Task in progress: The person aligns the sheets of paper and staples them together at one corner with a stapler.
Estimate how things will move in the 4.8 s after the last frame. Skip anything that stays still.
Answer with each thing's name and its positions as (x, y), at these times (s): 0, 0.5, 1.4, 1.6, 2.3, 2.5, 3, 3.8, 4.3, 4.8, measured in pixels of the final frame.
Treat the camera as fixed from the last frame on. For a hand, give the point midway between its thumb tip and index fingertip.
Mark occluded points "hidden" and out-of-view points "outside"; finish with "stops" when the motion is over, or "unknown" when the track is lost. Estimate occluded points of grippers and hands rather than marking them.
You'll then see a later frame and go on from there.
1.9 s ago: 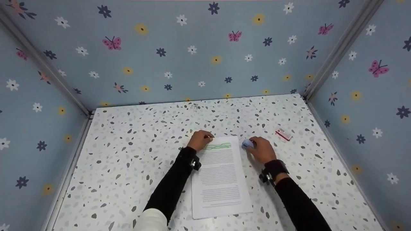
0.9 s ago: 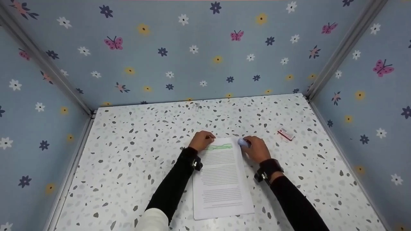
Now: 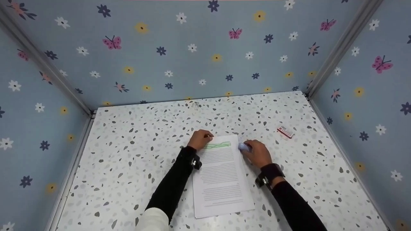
small light blue stapler: (245, 148) (240, 140) (240, 140) (240, 140) (238, 141) stops
left hand: (208, 134) (208, 134) (209, 135) (208, 135) (208, 135) (206, 134) (200, 136) stops
right hand: (238, 144) (233, 137) stops

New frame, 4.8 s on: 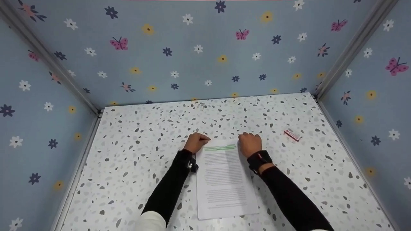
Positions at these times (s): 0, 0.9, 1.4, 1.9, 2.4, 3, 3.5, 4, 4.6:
small light blue stapler: (242, 143) (242, 143) (243, 142) (243, 142) (252, 137) (279, 138) (278, 148) (277, 149) hidden
right hand: (238, 139) (237, 138) (237, 138) (236, 138) (248, 132) (274, 134) (273, 143) (272, 144) (255, 133)

